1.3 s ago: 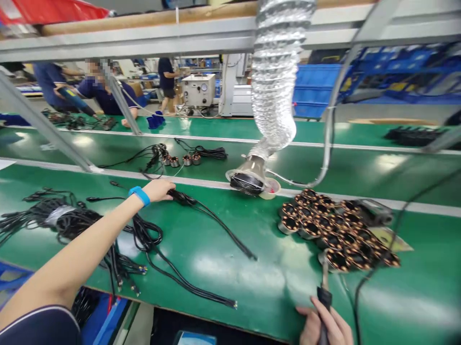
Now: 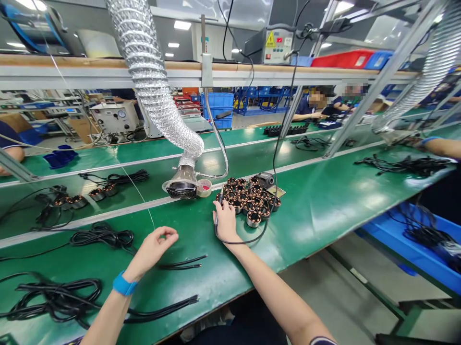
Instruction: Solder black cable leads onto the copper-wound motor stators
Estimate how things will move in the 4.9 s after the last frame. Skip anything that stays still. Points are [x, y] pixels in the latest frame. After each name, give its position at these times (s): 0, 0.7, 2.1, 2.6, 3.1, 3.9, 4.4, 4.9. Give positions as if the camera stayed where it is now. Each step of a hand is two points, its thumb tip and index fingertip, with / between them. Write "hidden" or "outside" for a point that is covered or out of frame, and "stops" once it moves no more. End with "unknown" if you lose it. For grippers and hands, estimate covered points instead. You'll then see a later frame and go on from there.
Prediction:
corded soldering iron: [218, 209] [219, 228] [211, 223] [214, 220] [217, 219] [216, 219] [210, 222] [209, 222]
copper-wound motor stator: [216, 216] [200, 237] [193, 230] [196, 226] [196, 225] [196, 225] [192, 227] [190, 227]
thin solder wire: [138, 192] [150, 189] [144, 190] [151, 188] stops
left hand: [178, 237]/[176, 238] [199, 225]/[200, 230] [193, 229]/[195, 233] [200, 236]/[197, 238] [197, 235]/[197, 237] [199, 238]/[199, 241] [192, 228]/[194, 232] [194, 219]/[195, 230]
right hand: [217, 211]/[212, 202] [209, 241]/[209, 229] [200, 235]/[202, 224] [201, 230]/[205, 221] [204, 228]/[208, 219] [204, 226]/[208, 219] [200, 233]/[202, 224] [200, 234]/[200, 225]

